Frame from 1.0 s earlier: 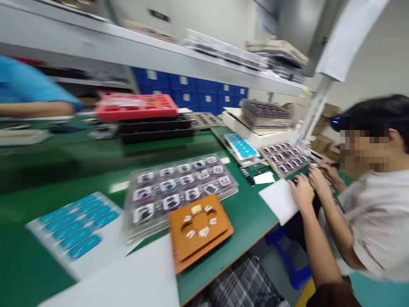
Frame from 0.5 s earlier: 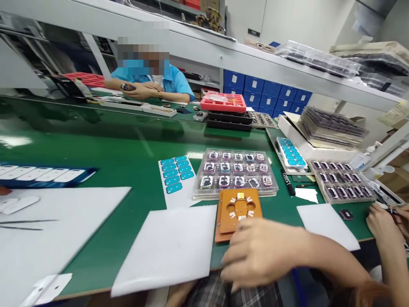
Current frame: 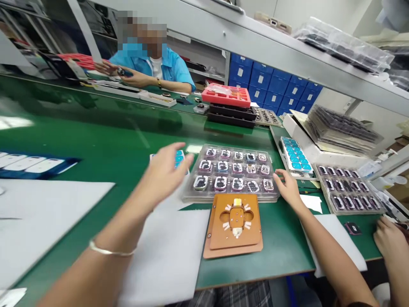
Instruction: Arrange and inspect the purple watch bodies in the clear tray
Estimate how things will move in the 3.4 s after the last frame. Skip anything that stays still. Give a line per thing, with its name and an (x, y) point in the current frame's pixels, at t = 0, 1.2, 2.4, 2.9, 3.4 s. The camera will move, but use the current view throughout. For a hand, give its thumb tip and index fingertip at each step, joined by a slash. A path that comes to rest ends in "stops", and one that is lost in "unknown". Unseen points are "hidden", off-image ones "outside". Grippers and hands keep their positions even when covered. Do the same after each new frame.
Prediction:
clear tray of purple watch bodies: (234, 171) (244, 158) (280, 141) (289, 137) (278, 142)
left hand: (186, 159)/(180, 152) (179, 169)/(184, 147) (193, 177)/(196, 176) unknown
right hand: (274, 176)/(273, 172) (292, 170)/(296, 165) (316, 168)/(323, 167) (321, 168)/(328, 169) (311, 170)/(317, 170)

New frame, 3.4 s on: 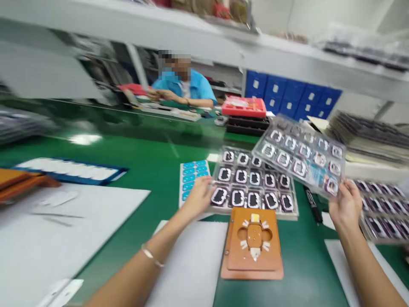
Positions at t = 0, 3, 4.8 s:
clear tray of purple watch bodies: (300, 154) (264, 187) (264, 187)
right hand: (341, 185)/(348, 185) (297, 188)/(295, 187) (297, 201)/(293, 193)

